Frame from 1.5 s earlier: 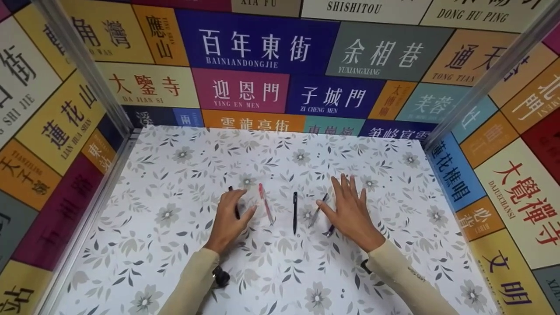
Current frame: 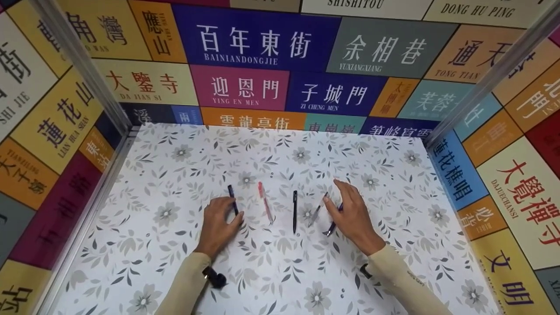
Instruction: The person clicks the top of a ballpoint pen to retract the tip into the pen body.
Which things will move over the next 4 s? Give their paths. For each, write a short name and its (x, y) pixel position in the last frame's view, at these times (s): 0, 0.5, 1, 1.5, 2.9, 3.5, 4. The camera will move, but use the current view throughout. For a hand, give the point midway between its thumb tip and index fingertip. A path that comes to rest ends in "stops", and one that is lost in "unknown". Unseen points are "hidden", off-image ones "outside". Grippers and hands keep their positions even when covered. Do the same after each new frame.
dark purple pen with black ends: (234, 201) (234, 201) (234, 202) (236, 202) (241, 201) (266, 201) (275, 205)
left hand: (246, 202) (244, 201) (243, 200) (242, 201) (246, 207) (270, 206) (279, 209)

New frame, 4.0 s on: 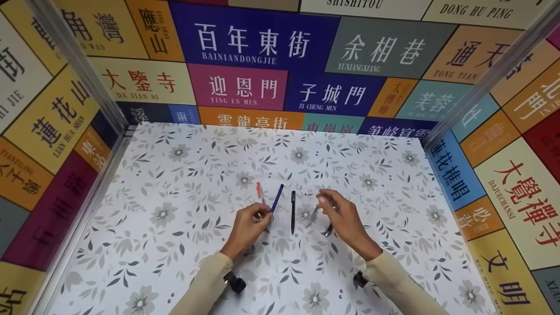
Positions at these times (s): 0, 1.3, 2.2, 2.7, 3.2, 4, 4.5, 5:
dark purple pen with black ends: (274, 206) (292, 203) (301, 207) (303, 207) stops
left hand: (278, 209) (295, 209) (303, 210) (307, 211) (308, 212) (309, 211) stops
right hand: (324, 190) (318, 191) stops

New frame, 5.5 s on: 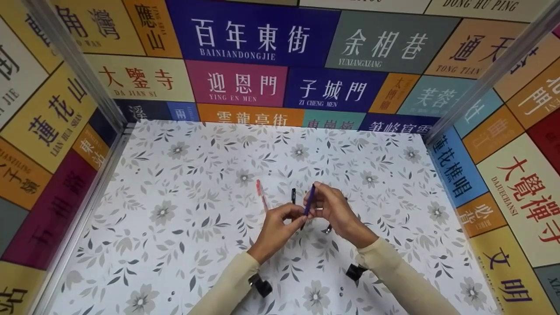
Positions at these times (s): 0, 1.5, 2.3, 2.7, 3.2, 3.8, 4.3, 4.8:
dark purple pen with black ends: (308, 207) (312, 210) (311, 205) (300, 206) (283, 205) (270, 203) (255, 206) (243, 208)
left hand: (314, 212) (318, 214) (316, 212) (305, 211) (288, 210) (274, 210) (260, 212) (248, 214)
right hand: (317, 187) (320, 190) (320, 187) (322, 186) (327, 187) (332, 189) stops

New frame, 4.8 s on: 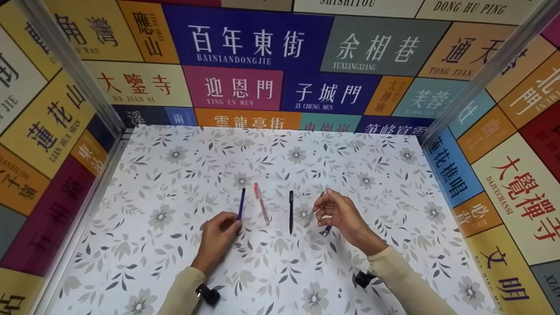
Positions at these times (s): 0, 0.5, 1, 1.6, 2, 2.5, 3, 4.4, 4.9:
dark purple pen with black ends: (241, 211) (233, 211) (227, 208) (220, 209) stops
left hand: (246, 217) (238, 216) (231, 214) (222, 213) (220, 213) (220, 209) (237, 211) (263, 208) (269, 205)
right hand: (327, 193) (328, 195) (328, 195) (327, 196) (325, 197) (327, 196) (325, 195) (331, 207) (332, 209)

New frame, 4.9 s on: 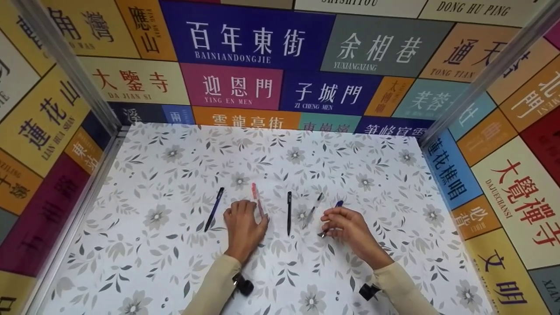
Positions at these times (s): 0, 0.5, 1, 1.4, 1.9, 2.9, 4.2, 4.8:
clear pen with red top: (259, 204) (259, 204) (260, 201) (259, 201) (258, 200) (264, 204) (288, 210) (300, 219)
left hand: (266, 206) (268, 205) (268, 204) (267, 202) (267, 204) (265, 209) (292, 218) (302, 228)

